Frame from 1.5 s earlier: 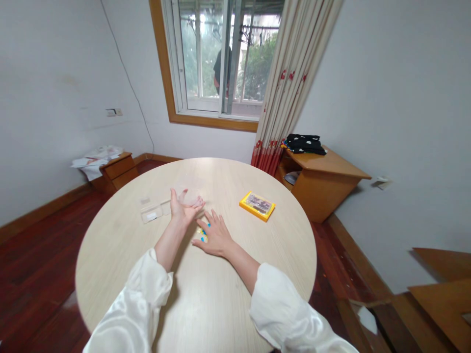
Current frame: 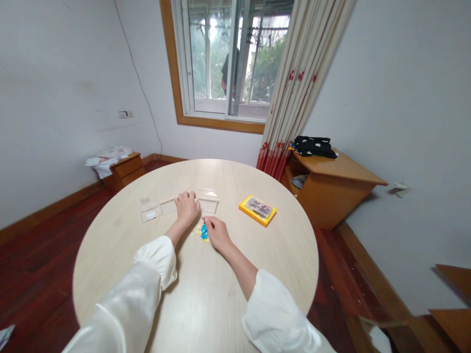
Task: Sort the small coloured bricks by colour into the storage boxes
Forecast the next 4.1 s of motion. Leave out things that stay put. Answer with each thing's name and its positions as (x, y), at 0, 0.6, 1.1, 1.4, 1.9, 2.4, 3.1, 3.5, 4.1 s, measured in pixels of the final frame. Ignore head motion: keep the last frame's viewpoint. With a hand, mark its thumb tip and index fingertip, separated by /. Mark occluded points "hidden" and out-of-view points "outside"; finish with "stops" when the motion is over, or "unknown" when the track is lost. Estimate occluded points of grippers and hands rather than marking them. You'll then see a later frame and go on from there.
clear plastic box: (207, 205) (185, 199) stops
clear plastic box: (258, 207) (258, 207) (257, 206) (255, 205) (203, 216) (204, 222) (218, 223) (214, 223) (184, 207)
left hand: (199, 203)/(198, 200) (194, 209)/(192, 207) (183, 206)/(184, 208) (183, 202)/(185, 198) (199, 204)/(210, 203) (202, 205)/(212, 204) (230, 222)/(227, 206) (222, 220)/(223, 206) (184, 201)/(188, 195)
right hand: (206, 220)/(200, 220) (206, 220)/(199, 221) (254, 209)/(260, 199) (252, 205)/(256, 197) (205, 220)/(206, 207) (218, 210)/(213, 209) (224, 210)/(216, 206) (221, 211)/(214, 208) (218, 207)/(218, 221)

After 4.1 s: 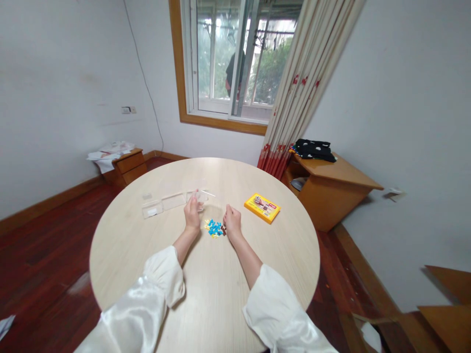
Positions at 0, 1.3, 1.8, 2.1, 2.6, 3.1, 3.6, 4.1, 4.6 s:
clear plastic box: (202, 200) (201, 205) (225, 197) stops
yellow hinged box: (262, 208) (262, 208) (262, 208) (262, 208) (258, 204) (242, 202) (216, 208) (218, 198) (224, 198)
left hand: (195, 196)/(198, 191) (191, 196)/(203, 196) (187, 195)/(193, 198) (195, 200)/(198, 200) (197, 203)/(200, 200) (205, 198)/(210, 200) (202, 195)/(215, 199) (208, 200)/(211, 200) (206, 201)/(207, 198)
right hand: (226, 203)/(226, 217) (209, 214)/(208, 205) (229, 200)/(230, 203) (227, 200)/(226, 202) (253, 213)/(261, 200) (238, 212)/(246, 197) (214, 213)/(221, 195) (230, 196)/(227, 191) (245, 201)/(242, 200)

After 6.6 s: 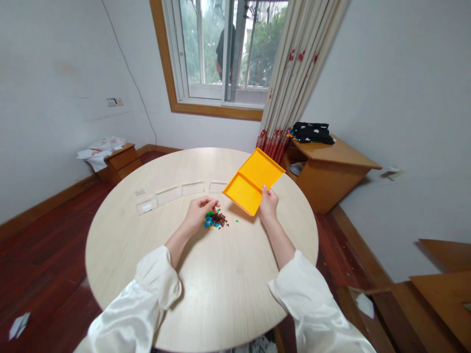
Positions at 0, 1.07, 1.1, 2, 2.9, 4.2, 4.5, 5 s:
yellow hinged box: (254, 181) (245, 186) stops
left hand: (217, 201)/(216, 205) (196, 199)/(199, 196) (196, 199)/(198, 196) (182, 199)/(180, 193) (189, 203)/(188, 195) (188, 201)/(187, 191) (196, 201)/(193, 193) (191, 202)/(189, 197)
right hand: (264, 186)/(259, 193) (255, 182)/(257, 185) (256, 182)/(258, 183) (236, 197)/(234, 189) (231, 201)/(228, 194) stops

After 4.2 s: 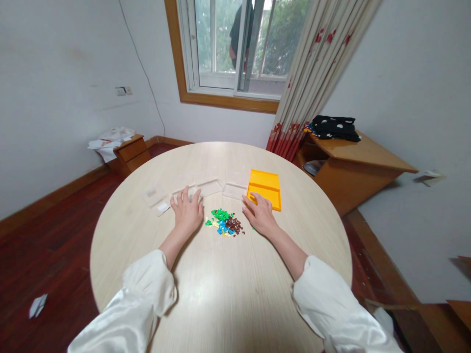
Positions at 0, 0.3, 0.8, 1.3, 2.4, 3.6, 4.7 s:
left hand: (199, 203)/(198, 191) (207, 202)/(204, 192) (201, 203)/(200, 196) (200, 204)/(198, 198) (201, 202)/(201, 199) (215, 211)/(218, 211) (215, 205)/(217, 207)
right hand: (244, 208)/(243, 197) (244, 208)/(243, 197) (246, 207)/(244, 197) (245, 206)/(243, 197) (246, 207)/(244, 197) (223, 232)/(222, 212) (222, 215)/(217, 209)

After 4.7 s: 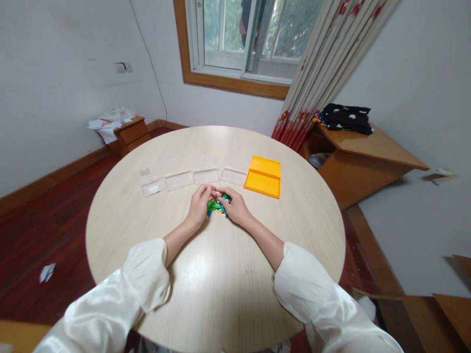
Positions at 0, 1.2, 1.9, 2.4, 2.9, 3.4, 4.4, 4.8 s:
left hand: (212, 188)/(213, 190) (212, 206)/(221, 191) (208, 220)/(212, 192) (213, 208)/(215, 203) (214, 205)/(219, 205) (212, 223)/(213, 196) (206, 221)/(209, 192) (215, 216)/(219, 199)
right hand: (219, 199)/(213, 192) (222, 202)/(214, 191) (218, 226)/(222, 190) (215, 210)/(220, 204) (224, 204)/(220, 202) (215, 218)/(226, 200) (232, 221)/(234, 198) (228, 217)/(228, 207)

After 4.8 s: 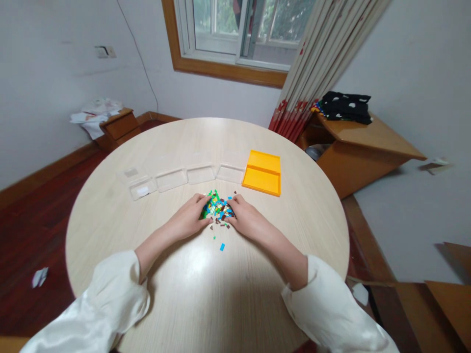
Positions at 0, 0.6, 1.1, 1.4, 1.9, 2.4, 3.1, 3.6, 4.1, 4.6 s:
left hand: (212, 218)/(215, 199) (211, 209)/(217, 208) (209, 205)/(207, 191) (213, 205)/(213, 193) (210, 209)/(212, 193) (216, 234)/(218, 188) (216, 205)/(221, 202) (212, 197)/(214, 193) (216, 193)/(222, 190) (217, 197)/(223, 199)
right hand: (226, 219)/(225, 208) (222, 210)/(217, 209) (228, 201)/(224, 191) (218, 205)/(218, 191) (218, 235)/(214, 196) (211, 237)/(214, 193) (219, 205)/(215, 205) (223, 203)/(218, 201) (230, 200)/(222, 195) (225, 200)/(220, 190)

